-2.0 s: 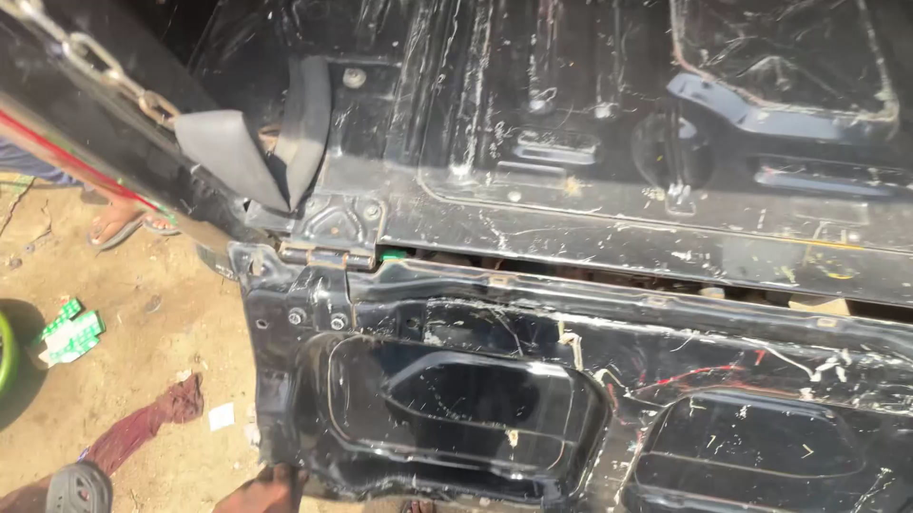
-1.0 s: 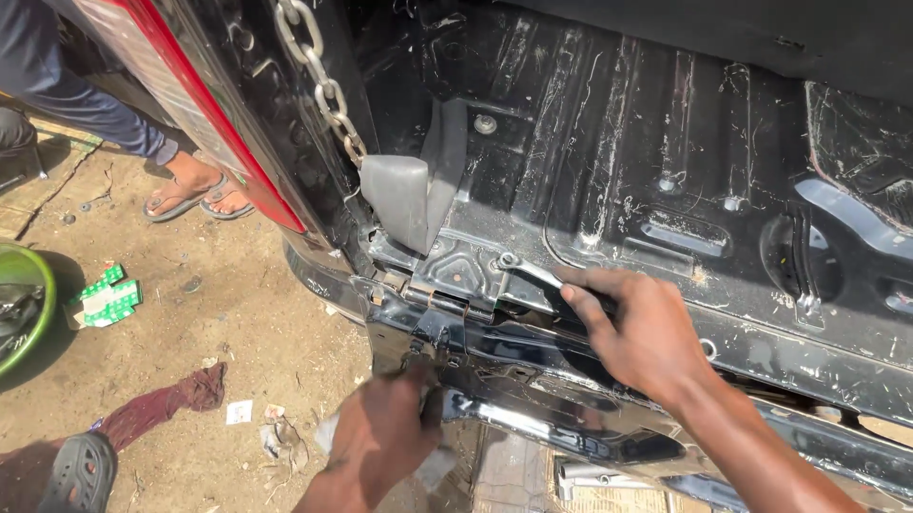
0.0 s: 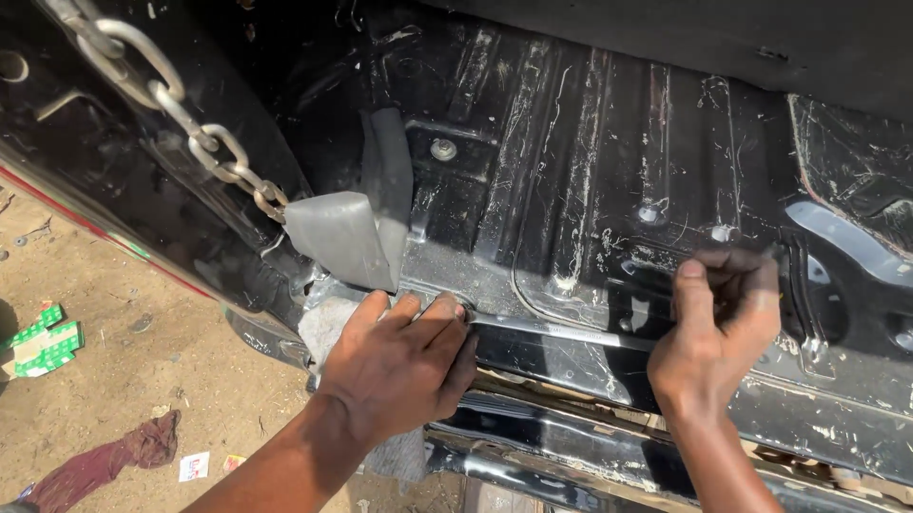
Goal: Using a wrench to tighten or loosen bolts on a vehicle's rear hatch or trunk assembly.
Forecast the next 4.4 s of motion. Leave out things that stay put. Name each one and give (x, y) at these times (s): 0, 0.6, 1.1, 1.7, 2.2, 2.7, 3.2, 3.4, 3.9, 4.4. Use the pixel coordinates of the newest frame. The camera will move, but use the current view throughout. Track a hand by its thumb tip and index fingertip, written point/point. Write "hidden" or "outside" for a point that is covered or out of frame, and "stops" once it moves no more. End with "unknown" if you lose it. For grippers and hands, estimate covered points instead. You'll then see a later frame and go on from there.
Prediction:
silver ring wrench: (606, 339) (547, 213) (468, 217) (567, 380) (450, 220) (477, 189) (620, 235) (619, 232) (618, 225) (616, 239)
grey cloth rag: (359, 385) (356, 371) (364, 371) (362, 375) (360, 374) (361, 370) (374, 352) (374, 354) (362, 344) (367, 350)
left hand: (471, 338)/(453, 322) (461, 350)/(449, 318) (459, 351)/(452, 309) (449, 346)/(456, 307) (448, 350)/(452, 306) (446, 339)/(445, 304) (457, 316)/(445, 310) (456, 309)/(439, 309) (450, 313)/(441, 303) (440, 324)/(435, 313)
right hand: (707, 269)/(710, 283) (600, 71)/(601, 90) (466, 141)/(457, 155) (628, 412)/(636, 407) (471, 148)/(461, 156) (470, 191)/(470, 196) (615, 247)/(606, 246) (614, 248)/(607, 244) (615, 247)/(607, 239) (594, 234)/(586, 232)

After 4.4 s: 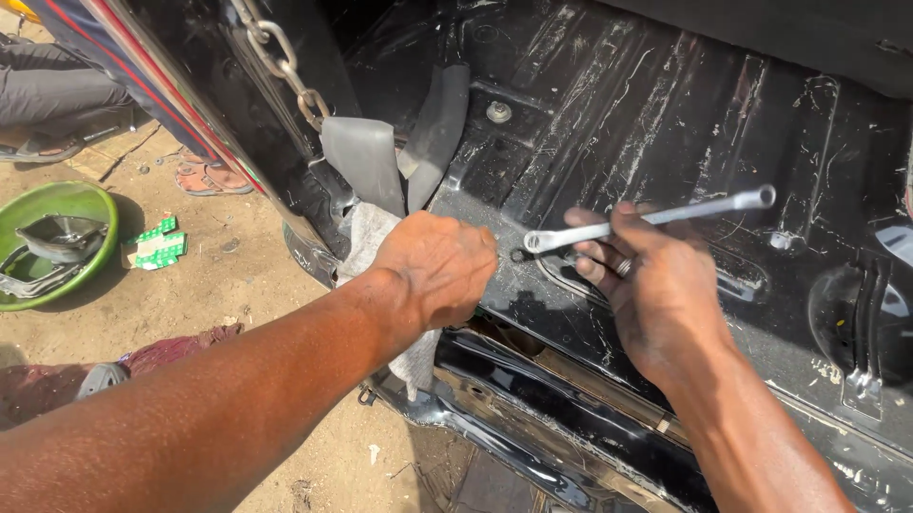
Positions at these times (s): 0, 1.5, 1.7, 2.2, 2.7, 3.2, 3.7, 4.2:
silver ring wrench: (649, 219) (598, 312) (591, 322) (533, 155) (584, 337) (509, 165) (579, 315) (583, 330)
grey cloth rag: (388, 292) (603, 104) stops
left hand: (453, 275)/(453, 266) (481, 254)/(485, 240) (465, 262)/(472, 250) (487, 239)/(486, 247) (481, 255)/(492, 248) (489, 252)/(498, 228) (486, 262)/(502, 255) (488, 259)/(501, 255)
right hand: (625, 210)/(619, 209) (591, 310)/(602, 304) (586, 303)/(583, 305) (530, 153)/(526, 147) (582, 323)/(581, 323) (508, 154)/(508, 154) (584, 303)/(596, 310) (590, 316)/(598, 322)

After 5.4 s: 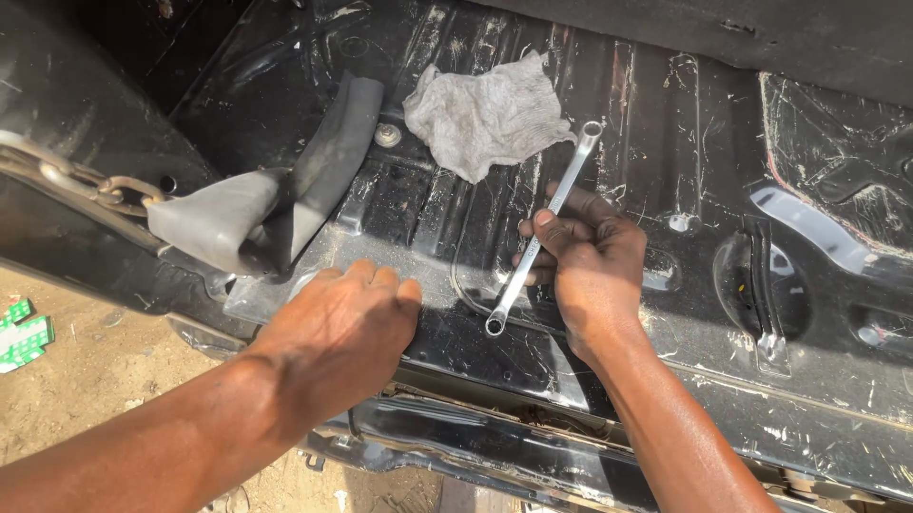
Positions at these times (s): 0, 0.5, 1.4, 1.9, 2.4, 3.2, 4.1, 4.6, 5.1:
silver ring wrench: (544, 228) (539, 229) (532, 225) (530, 227) stops
left hand: (382, 317)/(384, 326) (384, 316)/(368, 335) (395, 315)/(352, 339) (386, 336)/(372, 327) (379, 325)/(370, 347) (387, 332)/(375, 317) (399, 306)/(368, 340) (398, 294)/(373, 323) (377, 239)/(346, 284)
right hand: (542, 216)/(543, 197) (537, 217)/(543, 197) (527, 214)/(537, 194) (528, 219)/(537, 204) (527, 221)/(539, 203) stops

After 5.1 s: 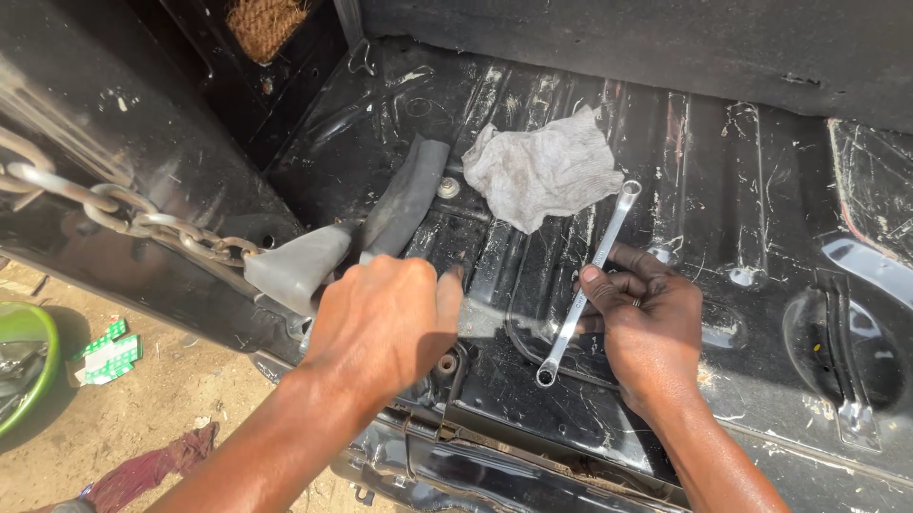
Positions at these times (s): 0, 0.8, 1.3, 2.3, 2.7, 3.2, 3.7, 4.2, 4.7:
silver ring wrench: (589, 281) (488, 319) (522, 383) (519, 360) (509, 361) (496, 344) (460, 279) (415, 242) (479, 441)
left hand: (451, 289)/(420, 330) (362, 351)/(363, 317) (380, 372)/(365, 352) (417, 356)/(383, 364) (417, 359)/(379, 372) (415, 355)/(380, 371) (405, 348)/(396, 317) (394, 342)/(379, 320) (383, 333)/(379, 317)
right hand: (585, 273)/(595, 256) (487, 309)/(518, 303) (584, 372)/(579, 361) (611, 314)/(642, 330) (587, 324)/(620, 328) (504, 280)/(543, 296) (437, 222)/(471, 221) (374, 269)/(379, 247) (410, 371)/(432, 385)

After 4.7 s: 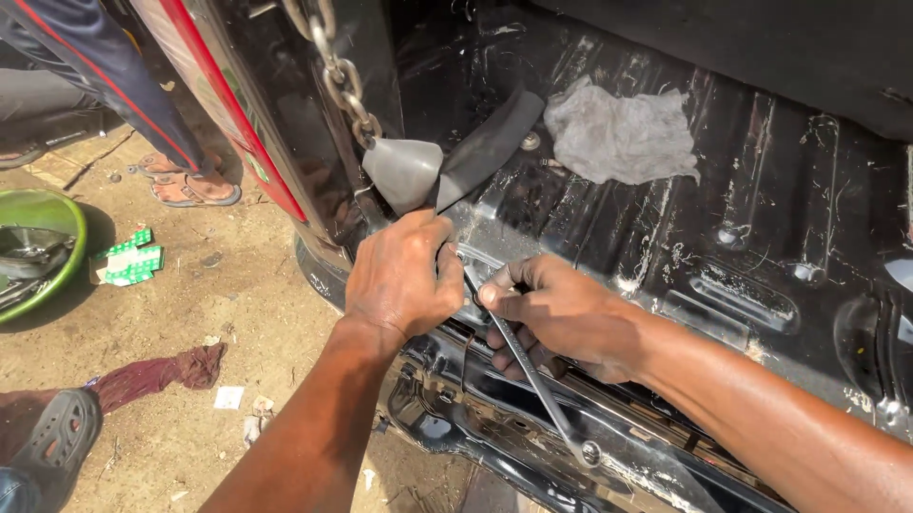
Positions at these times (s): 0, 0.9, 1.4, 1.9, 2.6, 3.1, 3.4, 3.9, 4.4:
silver ring wrench: (525, 363) (503, 204) (555, 311) (498, 370) (540, 236) (554, 310) (499, 189) (511, 362) (455, 370)
right hand: (477, 288)/(486, 310) (498, 216)/(502, 224) (480, 273)/(506, 296) (460, 292)/(477, 311) (494, 251)/(526, 258) (484, 283)/(496, 276) (512, 206)/(485, 195) (459, 297)/(485, 328) (429, 301)/(446, 333)

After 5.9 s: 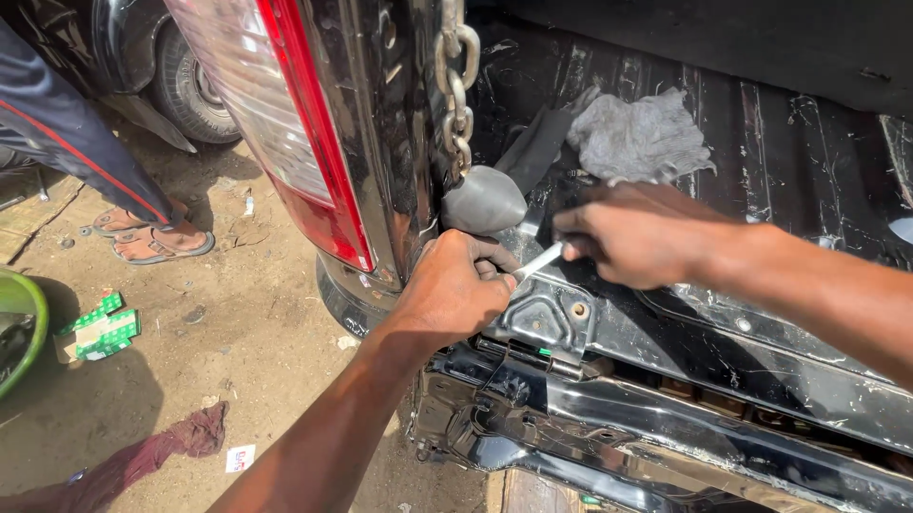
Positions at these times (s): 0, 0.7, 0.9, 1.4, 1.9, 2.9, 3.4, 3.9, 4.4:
silver ring wrench: (578, 238) (606, 378) (556, 227) (592, 391) (539, 199) (550, 207) (555, 402) (568, 218) (604, 385)
right hand: (586, 257)/(558, 232) (555, 326)/(567, 345) (607, 245)/(558, 225) (551, 315)/(553, 345) (569, 213)/(545, 216) (558, 226)/(538, 209) (523, 358)/(539, 389) (592, 234)/(586, 226) (574, 384)/(598, 396)

